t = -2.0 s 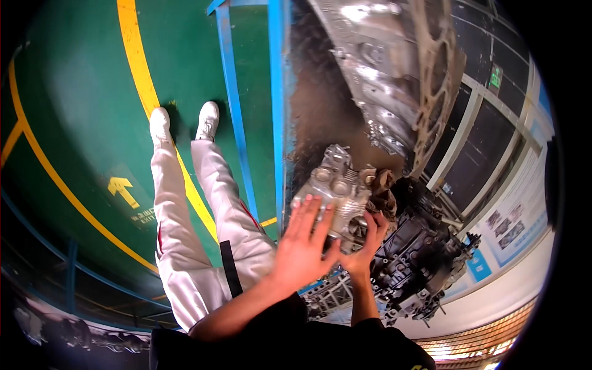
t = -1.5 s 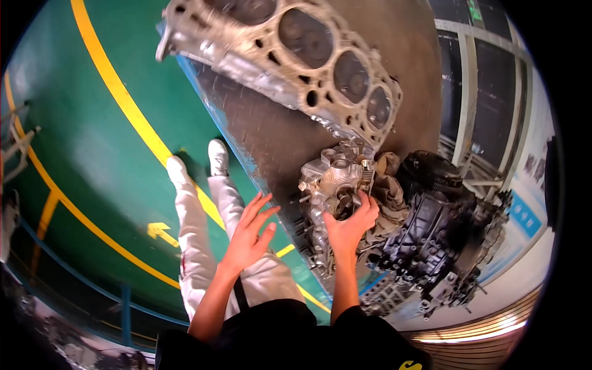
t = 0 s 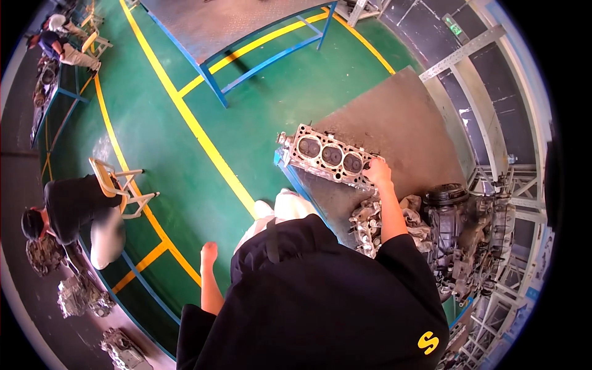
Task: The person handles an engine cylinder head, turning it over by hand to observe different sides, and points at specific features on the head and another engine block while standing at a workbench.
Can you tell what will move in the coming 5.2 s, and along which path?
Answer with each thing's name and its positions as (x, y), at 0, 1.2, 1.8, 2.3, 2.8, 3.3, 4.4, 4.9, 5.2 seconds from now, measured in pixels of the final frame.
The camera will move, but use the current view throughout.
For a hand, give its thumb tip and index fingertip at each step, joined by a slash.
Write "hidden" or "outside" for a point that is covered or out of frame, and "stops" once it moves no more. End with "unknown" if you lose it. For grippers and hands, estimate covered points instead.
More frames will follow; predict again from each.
left hand: (214, 243)/(213, 243) (214, 211)/(214, 209) (218, 244)/(218, 243) (223, 252)/(223, 249) (228, 251)/(228, 249) (235, 258)/(234, 256) (210, 226)/(212, 227) (200, 212)/(203, 212) (200, 220)/(204, 221)
right hand: (365, 172)/(372, 165) (344, 168)/(350, 160) (346, 163)/(350, 158) (316, 152)/(319, 148) (317, 144)/(319, 145) (308, 140)/(311, 140) (300, 143)/(305, 132) stops

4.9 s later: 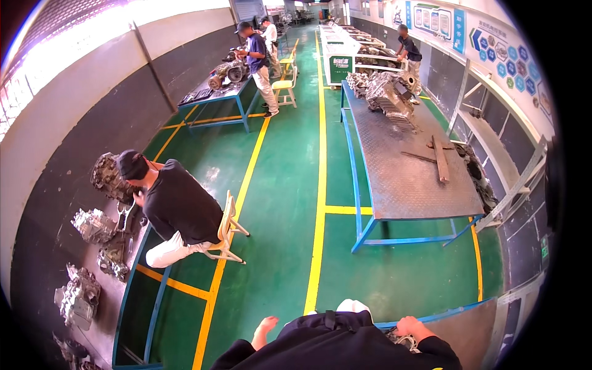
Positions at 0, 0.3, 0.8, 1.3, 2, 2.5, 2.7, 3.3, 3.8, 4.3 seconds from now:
left hand: (277, 319)/(278, 320) (270, 322)/(270, 324) (274, 323)/(275, 325) (273, 329)/(274, 331) (273, 320)/(274, 321) (280, 320)/(280, 321) (280, 321)/(279, 322) (272, 325)/(273, 330) (271, 323)/(272, 328) (270, 326)/(266, 329)

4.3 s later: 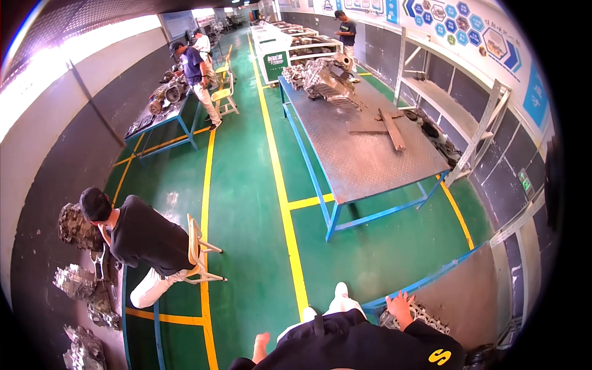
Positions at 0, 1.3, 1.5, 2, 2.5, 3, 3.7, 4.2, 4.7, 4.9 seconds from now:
left hand: (268, 334)/(266, 338) (374, 314)/(381, 301) (374, 310)/(379, 301) (373, 309)/(377, 301) (381, 307)/(386, 299) (378, 307)/(381, 300) (379, 307)/(380, 301) (378, 313)/(383, 302) stops
right hand: (389, 300)/(396, 300) (379, 309)/(385, 304) (381, 307)/(386, 303) (381, 308)/(387, 300) (384, 310)/(390, 304) stops

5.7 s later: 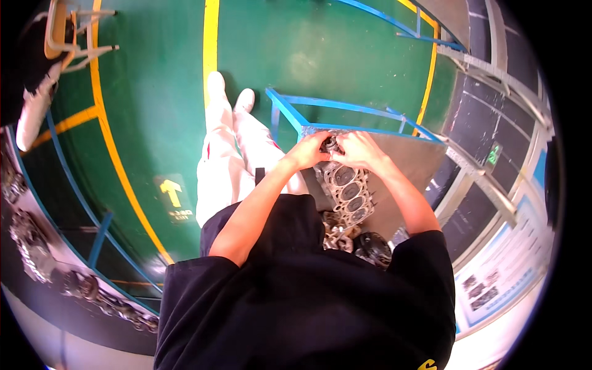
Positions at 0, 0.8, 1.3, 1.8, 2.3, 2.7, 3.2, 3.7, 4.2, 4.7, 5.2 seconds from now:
left hand: (330, 156)/(331, 136) (337, 152)/(334, 137) (336, 153)/(333, 137) (332, 152)/(330, 137) (306, 129)/(306, 125) (327, 148)/(329, 131) (319, 140)/(328, 131) (216, 29)/(215, 20) (112, 73)/(110, 75) outside outside
right hand: (336, 154)/(345, 144) (339, 152)/(354, 147) (339, 153)/(353, 149) (348, 153)/(355, 143) (346, 151)/(351, 142) (364, 182)/(368, 174) (318, 201)/(335, 206) (306, 193)/(330, 201) (328, 184)/(337, 189) (335, 186)/(334, 190) (334, 186)/(333, 189)

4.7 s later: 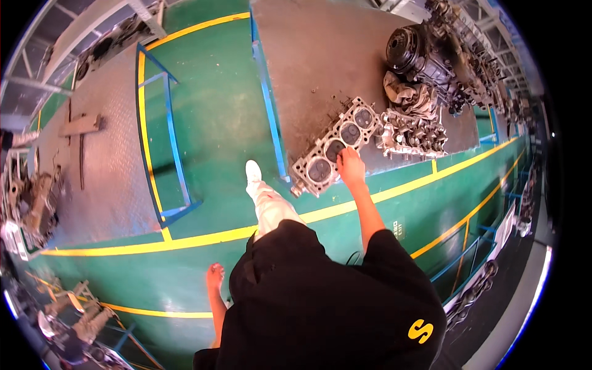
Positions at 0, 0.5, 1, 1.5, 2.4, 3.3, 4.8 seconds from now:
left hand: (219, 268)/(221, 268) (181, 204)/(183, 203) (181, 215)/(181, 214) (188, 199)/(189, 200) (245, 281)/(246, 278) (331, 270)/(330, 266) (315, 282)/(314, 279)
right hand: (340, 159)/(344, 158) (339, 165)/(341, 166) (331, 181)/(335, 182) (323, 187)/(327, 188) (326, 182)/(329, 179) (305, 142)/(307, 139) (322, 171)/(319, 161)

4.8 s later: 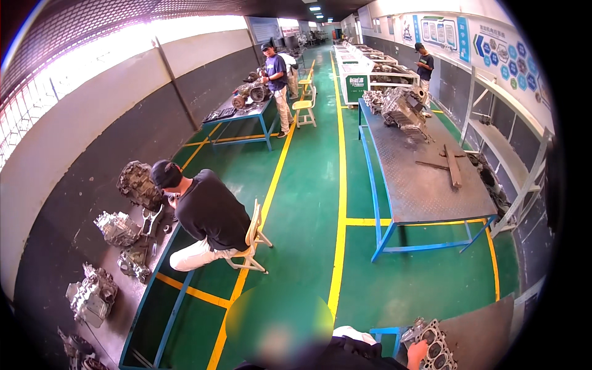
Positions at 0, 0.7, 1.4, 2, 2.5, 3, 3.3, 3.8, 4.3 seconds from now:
left hand: (286, 330)/(287, 331) (303, 320)/(304, 322) (291, 333)/(290, 336) (292, 329)/(292, 331) (287, 329)/(287, 330) (285, 325)/(286, 328) (287, 325)/(287, 325) (276, 325)/(275, 325) (287, 320)/(285, 320)
right hand: (415, 345)/(423, 343) (411, 342)/(430, 337) (405, 344)/(424, 338) (405, 345)/(425, 344) (404, 345)/(426, 339) (406, 349)/(423, 342) (401, 355)/(421, 347) (407, 367)/(425, 365) (400, 369)/(422, 367)

